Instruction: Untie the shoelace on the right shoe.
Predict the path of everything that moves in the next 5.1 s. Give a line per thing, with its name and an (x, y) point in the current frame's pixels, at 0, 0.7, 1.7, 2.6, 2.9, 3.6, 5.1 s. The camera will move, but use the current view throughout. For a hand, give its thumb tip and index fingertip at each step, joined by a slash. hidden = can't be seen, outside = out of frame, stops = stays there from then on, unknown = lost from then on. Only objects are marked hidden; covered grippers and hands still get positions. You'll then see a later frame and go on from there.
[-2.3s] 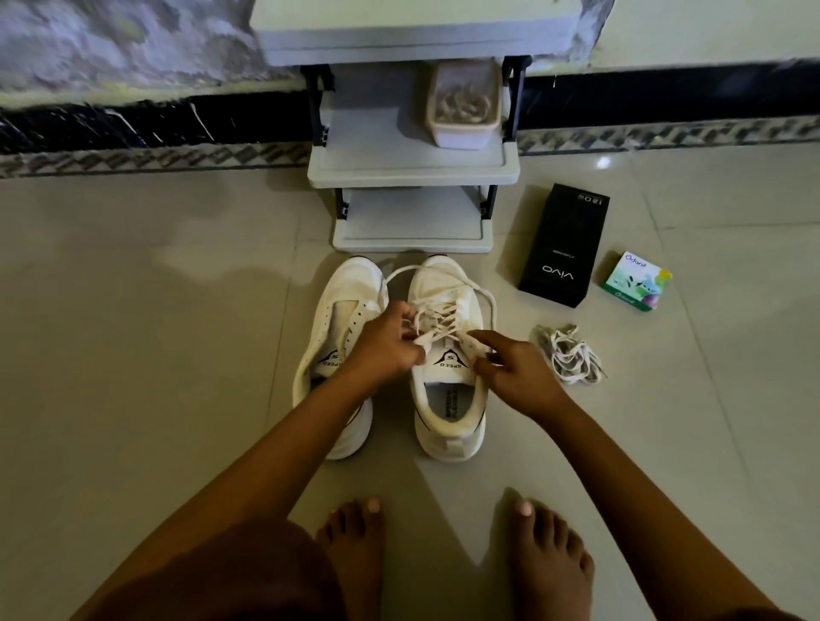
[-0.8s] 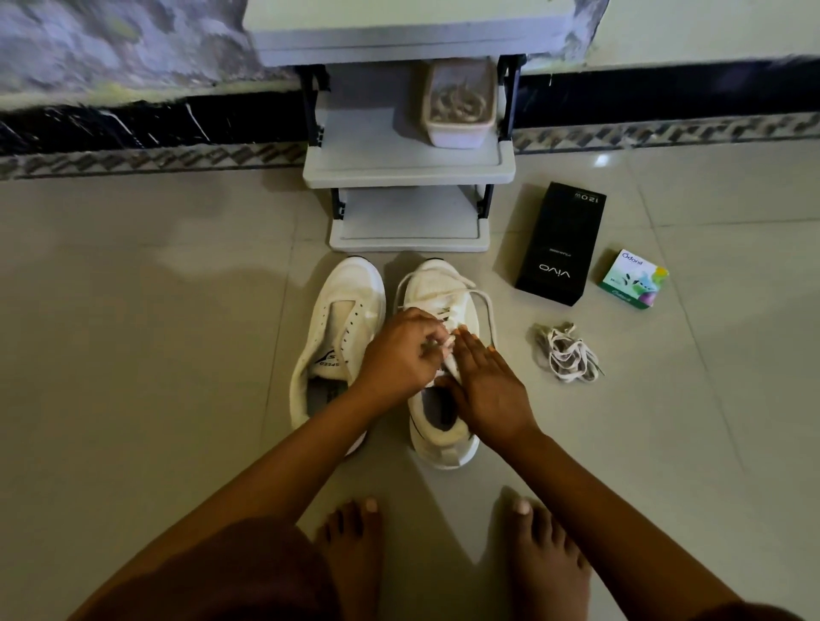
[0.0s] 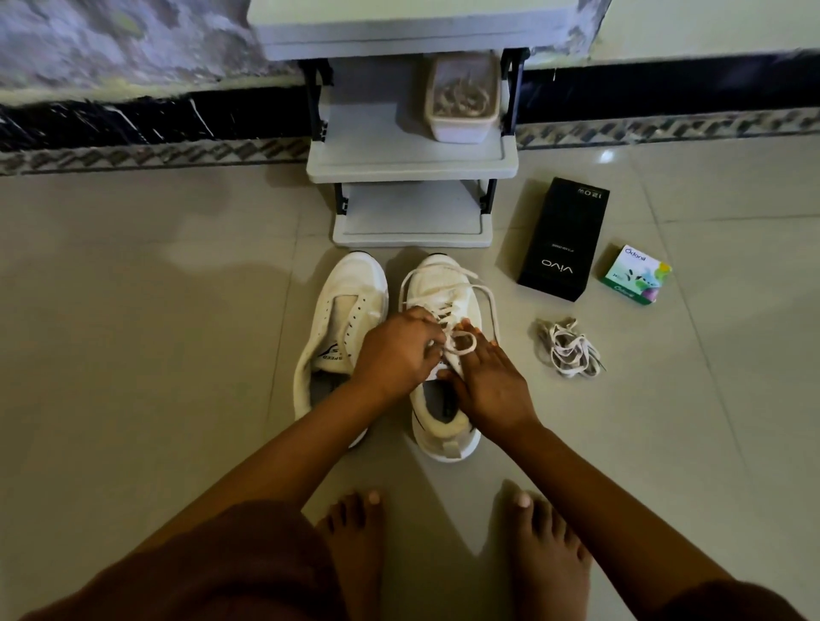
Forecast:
white shoelace: (452, 316) (457, 317) (460, 318) (466, 328) (469, 332) (463, 327) (443, 303)
left hand: (443, 340)/(445, 328) (442, 335)/(442, 335) (443, 353)/(449, 332) (445, 336)/(445, 340) (458, 338)/(463, 321) (440, 347)/(443, 333) (444, 373)/(434, 339)
right hand: (439, 369)/(454, 327) (440, 367)/(451, 335) (436, 365)/(451, 329) (442, 373)/(455, 352) (441, 367)/(451, 343) (438, 363)/(450, 326) (431, 352)/(434, 312)

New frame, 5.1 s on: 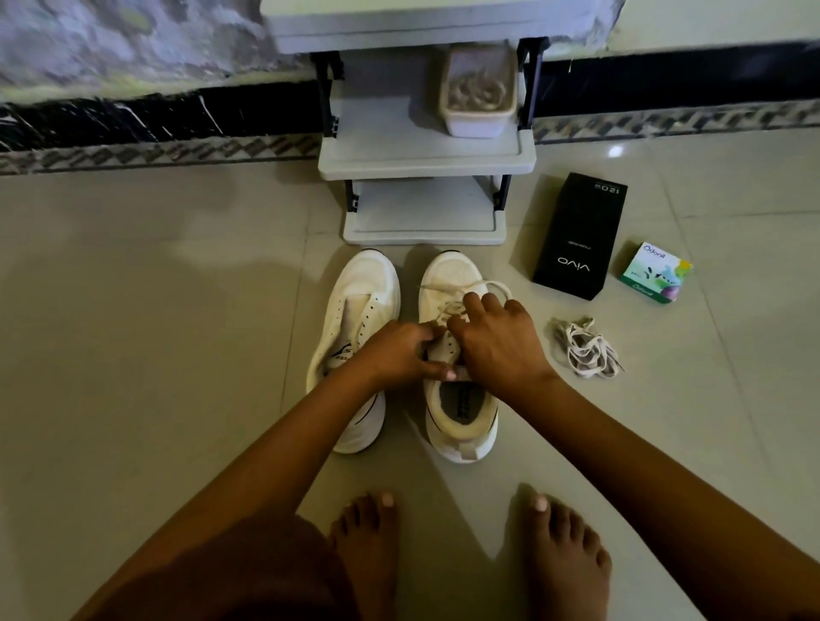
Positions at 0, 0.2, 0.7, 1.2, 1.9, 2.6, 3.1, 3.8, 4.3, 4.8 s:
white shoelace: (457, 302) (452, 304) (454, 307) (455, 311) (453, 312) (448, 309) stops
right hand: (446, 353)/(448, 311) (450, 338)/(457, 322) (455, 340)/(462, 323) (447, 349)/(447, 330) (460, 345)/(460, 324) (456, 340)/(455, 329) (447, 359)/(453, 322) (446, 357)/(457, 325) (442, 315)/(440, 315) (455, 326)/(456, 322)

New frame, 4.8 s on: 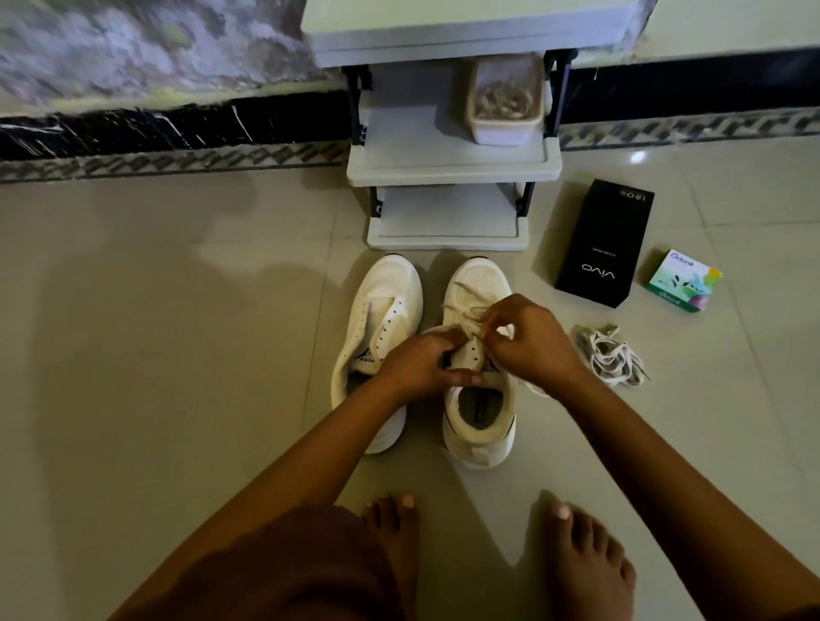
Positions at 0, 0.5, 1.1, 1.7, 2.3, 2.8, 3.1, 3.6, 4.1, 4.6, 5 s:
white shoelace: (470, 318) (470, 324) (478, 316) (485, 321) (496, 324) (494, 319) (493, 318) (495, 316) (496, 323) (493, 317) (516, 320)
left hand: (485, 376)/(476, 339) (487, 376)/(477, 338) (494, 376)/(476, 345) (469, 348)/(473, 310) (487, 332)/(484, 324) (483, 346)/(474, 328) (496, 333)/(505, 314) (485, 326)/(478, 330) (477, 347)/(479, 338) (481, 350)/(489, 328) (506, 324)/(502, 324)
right hand: (479, 330)/(480, 326) (483, 351)/(488, 333) (486, 359)/(501, 287) (475, 371)/(497, 321) stops

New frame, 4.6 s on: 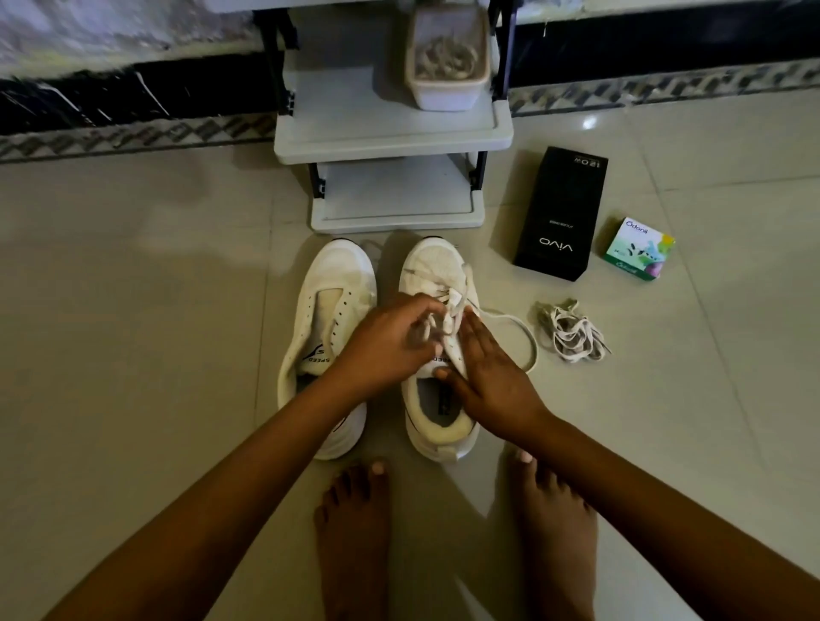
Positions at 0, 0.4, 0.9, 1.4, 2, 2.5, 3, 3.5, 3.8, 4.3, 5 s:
white shoelace: (450, 303) (473, 306) (461, 305) (461, 310) (461, 310) (460, 299) (467, 308) (443, 296) (436, 298) (435, 303) (431, 303)
left hand: (439, 341)/(446, 316) (462, 312)/(458, 311) (448, 319)/(449, 321) (434, 322)/(434, 322) (435, 320)/(435, 315) (438, 266)/(453, 254) (457, 324)/(456, 324) (416, 300)/(402, 248) (439, 363)/(434, 313) (446, 365)/(446, 313) (442, 367)/(440, 321)
right hand: (433, 366)/(455, 306) (437, 363)/(459, 307) (437, 366)/(458, 312) (436, 367)/(456, 310) (434, 369)/(457, 307) (433, 365)/(457, 305) (431, 368)/(456, 310) (439, 350)/(445, 299) (431, 327)/(436, 303) stops

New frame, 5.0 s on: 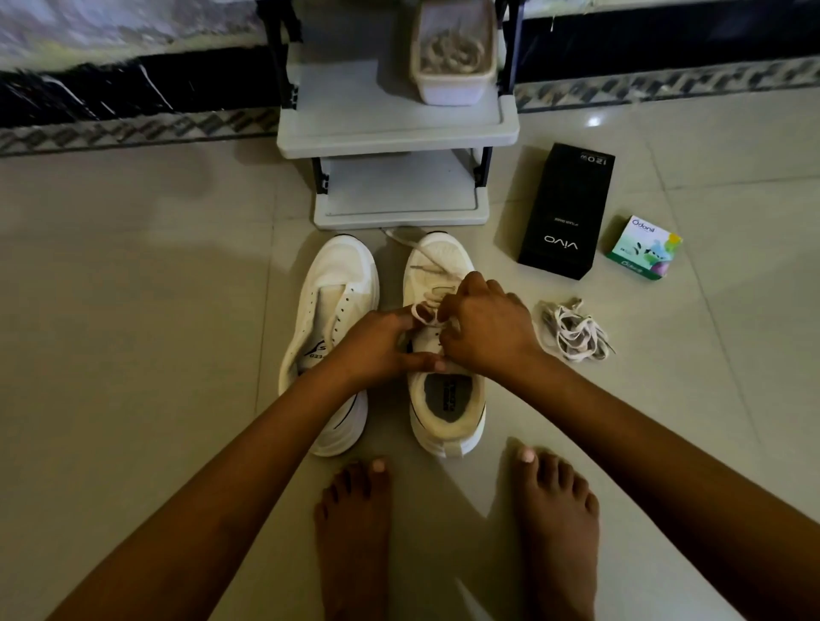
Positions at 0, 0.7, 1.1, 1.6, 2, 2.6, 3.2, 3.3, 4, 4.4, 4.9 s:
right hand: (437, 326)/(442, 299) (435, 325)/(447, 304) (419, 290)/(429, 306) (439, 323)/(446, 306) (436, 339)/(440, 304) (438, 321)/(435, 299) (426, 308)/(428, 291) (440, 333)/(438, 301) (440, 325)/(447, 301) (442, 317)/(441, 302) (433, 302)/(434, 301)

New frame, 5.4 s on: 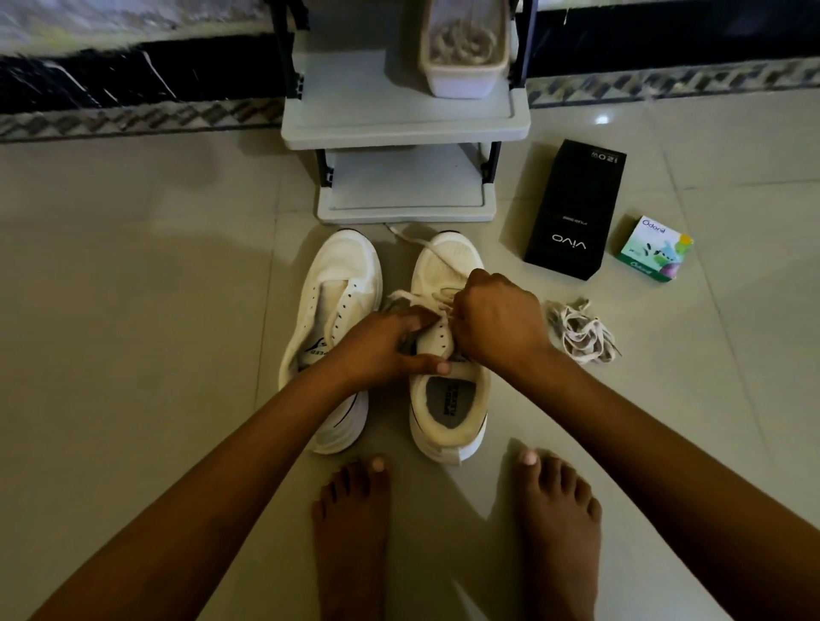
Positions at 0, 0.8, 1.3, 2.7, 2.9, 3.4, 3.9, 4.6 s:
white shoelace: (433, 300) (429, 295) (444, 298) (461, 292) (454, 297) (457, 296) (458, 297) (451, 302)
left hand: (450, 364)/(447, 312) (451, 366)/(450, 311) (448, 346)/(447, 306) (449, 316)/(443, 294) (446, 316)/(455, 302) (451, 312)/(450, 300) (453, 323)/(451, 317) (458, 319)/(464, 297)
right hand: (453, 316)/(462, 295) (434, 299)/(438, 299) (452, 361)/(464, 287) (439, 360)/(468, 297) (432, 365)/(462, 297) (429, 363)/(465, 297) stops

